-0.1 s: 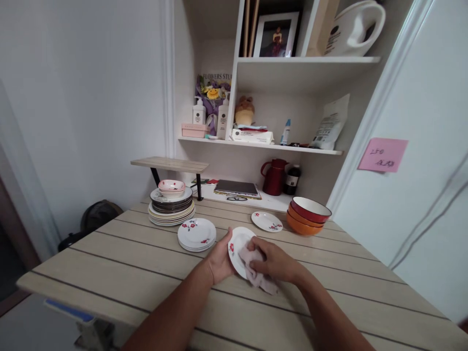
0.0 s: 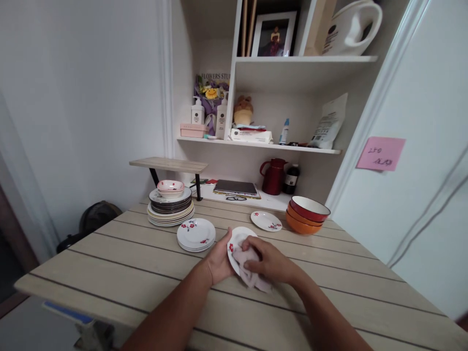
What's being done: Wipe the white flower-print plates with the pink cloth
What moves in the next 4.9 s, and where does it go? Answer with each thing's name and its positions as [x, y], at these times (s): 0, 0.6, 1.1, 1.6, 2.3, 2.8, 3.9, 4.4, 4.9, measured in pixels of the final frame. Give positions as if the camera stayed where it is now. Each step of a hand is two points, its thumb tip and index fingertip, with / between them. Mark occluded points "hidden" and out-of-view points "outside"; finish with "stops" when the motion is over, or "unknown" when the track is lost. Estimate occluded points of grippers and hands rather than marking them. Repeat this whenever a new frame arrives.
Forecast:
pink cloth: [250, 266] [256, 263] [250, 245] [250, 268] [261, 278] [251, 246] [257, 270] [252, 246] [248, 260]
right hand: [249, 265]/[245, 252] [255, 257]/[254, 249] [251, 242]/[250, 232] [249, 266]/[245, 253] [259, 271]/[253, 260] [251, 242]/[251, 233] [253, 264]/[252, 253] [252, 242]/[252, 233] [245, 258]/[242, 246]

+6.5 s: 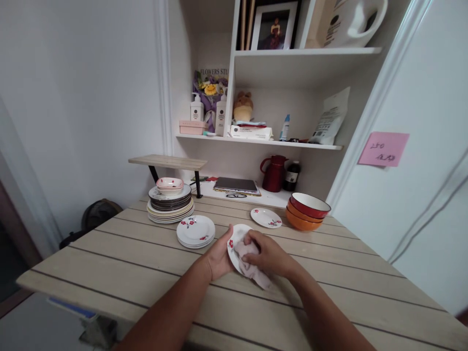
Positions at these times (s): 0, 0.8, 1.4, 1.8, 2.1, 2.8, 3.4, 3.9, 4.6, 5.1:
white flower-print plate: [244, 251] [245, 250] [244, 250] [245, 251] [244, 250] [244, 251] [245, 250] [235, 230] [244, 244] [244, 244]
pink cloth: [251, 262] [243, 236] [253, 255] [241, 234] [244, 255] [238, 244] [244, 245] [236, 230] [249, 241] [248, 235]
left hand: [236, 227]/[254, 236] [235, 227]/[254, 234] [234, 225]/[253, 233] [234, 226]/[253, 234] [231, 224]/[254, 237] [234, 225]/[251, 235] [246, 244]/[250, 238] [232, 229]/[233, 218] [247, 241]/[249, 233] [240, 230]/[233, 218]
right hand: [247, 258]/[248, 247] [248, 236]/[242, 224] [262, 262]/[247, 245] [246, 242]/[241, 221] [253, 264]/[236, 248] [243, 254]/[232, 241] [250, 257]/[241, 235] [273, 218]/[267, 218] [256, 224]/[242, 227] [254, 225]/[245, 224]

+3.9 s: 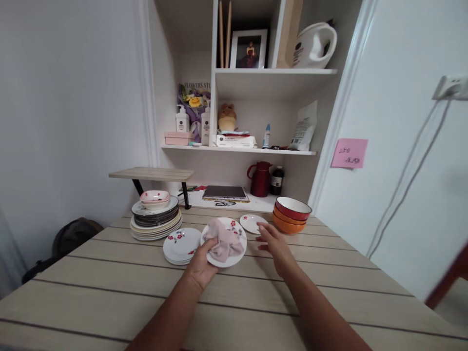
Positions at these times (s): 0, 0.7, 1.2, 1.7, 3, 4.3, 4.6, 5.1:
white flower-print plate: [224, 242] [233, 256] [234, 255] hidden [242, 249] [237, 255] [232, 251] [231, 253]
pink cloth: [225, 241] [238, 252] [237, 245] [245, 249] [250, 262] [244, 255] [234, 248] [231, 245]
left hand: [221, 241]/[221, 229] [236, 252]/[238, 243] [229, 241]/[222, 228] [241, 253]/[248, 238] [235, 259]/[250, 252] [234, 255]/[243, 242] [227, 250]/[231, 238] [224, 247]/[227, 234]
right hand: [260, 226]/[255, 226] [244, 233]/[231, 238] [243, 234]/[234, 233] unknown

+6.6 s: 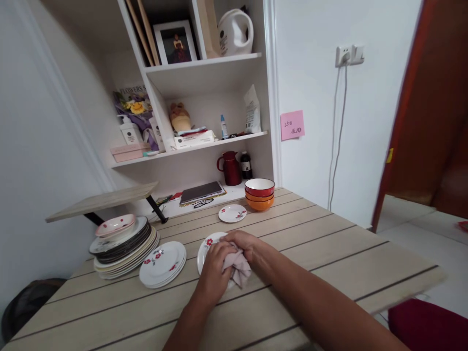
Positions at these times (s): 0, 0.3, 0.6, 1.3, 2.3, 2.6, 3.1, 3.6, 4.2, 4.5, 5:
white flower-print plate: [219, 258] [223, 258] [221, 248] [219, 252] [217, 258] [221, 247] [219, 253] [217, 261] [218, 259] [220, 250] [221, 248]
pink cloth: [236, 267] [226, 255] [230, 254] [222, 250] [228, 259] [226, 258] [211, 251] [212, 244] [222, 255] [220, 253] [231, 258]
left hand: [226, 267]/[237, 255] [214, 259]/[222, 241] [221, 261]/[226, 243] [212, 255]/[217, 240] [218, 259]/[225, 244] [216, 261]/[223, 247] [204, 254]/[205, 240] [205, 252]/[203, 234] [212, 260]/[220, 241] [209, 261]/[217, 242] [220, 272]/[228, 242]
right hand: [220, 241]/[221, 240] [221, 240]/[219, 239] [223, 234]/[224, 229] [222, 233]/[219, 233] [221, 232]/[219, 237] [226, 227]/[222, 230] [223, 229]/[218, 233] [219, 234]/[215, 238] [220, 233]/[216, 237] [225, 229]/[219, 234] [225, 229]/[219, 235]

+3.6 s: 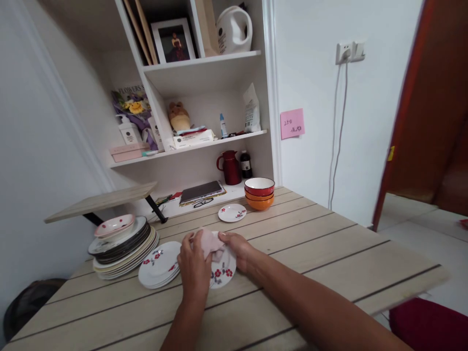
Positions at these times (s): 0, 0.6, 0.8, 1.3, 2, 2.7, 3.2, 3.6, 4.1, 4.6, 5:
white flower-print plate: [216, 261] [217, 259] [220, 250] [220, 248] [217, 258] [221, 247] [224, 245] [217, 263] [218, 252] [221, 253] [219, 258]
pink cloth: [211, 244] [222, 255] [220, 253] [230, 258] [226, 255] [231, 257] [219, 257] [224, 258] [233, 264] [221, 256] [214, 249]
left hand: [205, 252]/[202, 234] [211, 260]/[219, 240] [208, 261]/[216, 242] [219, 272]/[228, 242] [215, 259]/[224, 248] [220, 264]/[230, 249] [211, 262]/[216, 247] [214, 260]/[219, 244] [221, 265]/[229, 249] [213, 262]/[219, 247] [208, 256]/[212, 243]
right hand: [219, 234]/[215, 238] [220, 232]/[215, 237] [225, 229]/[218, 234] [225, 229]/[219, 235] [220, 232]/[216, 238] [226, 226]/[221, 235] [230, 224]/[222, 231] [218, 234]/[214, 243] [223, 230]/[218, 238] [225, 229]/[218, 237] [222, 231]/[216, 238]

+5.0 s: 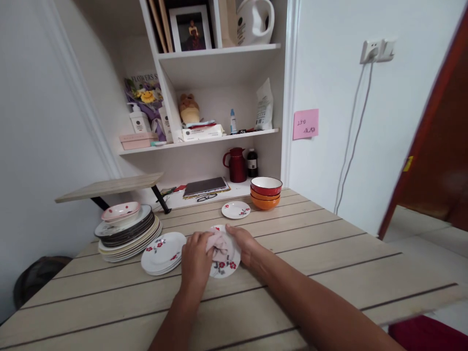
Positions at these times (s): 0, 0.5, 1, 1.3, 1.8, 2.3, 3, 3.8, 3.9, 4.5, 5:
white flower-print plate: [221, 252] [220, 248] [224, 248] [221, 258] [221, 248] [221, 251] [223, 245] [222, 254] [224, 252] [231, 262] [218, 249]
pink cloth: [216, 243] [235, 262] [219, 247] [231, 257] [231, 259] [211, 240] [216, 241] [231, 255] [233, 253] [236, 255] [207, 237]
left hand: [209, 249]/[214, 236] [224, 260]/[235, 246] [211, 251]/[216, 238] [220, 256]/[229, 243] [220, 258]/[229, 245] [204, 248]/[207, 231] [209, 254]/[215, 236] [220, 256]/[232, 242] [223, 254]/[234, 241] [228, 254]/[237, 246] [200, 245]/[208, 228]
right hand: [225, 226]/[219, 232] [225, 226]/[222, 233] [229, 224]/[223, 231] [222, 229]/[219, 237] [226, 226]/[222, 234] [226, 226]/[218, 232] [230, 222]/[222, 228] [226, 227]/[223, 234] [231, 227]/[228, 232] [240, 242]/[242, 239] [223, 228]/[220, 228]

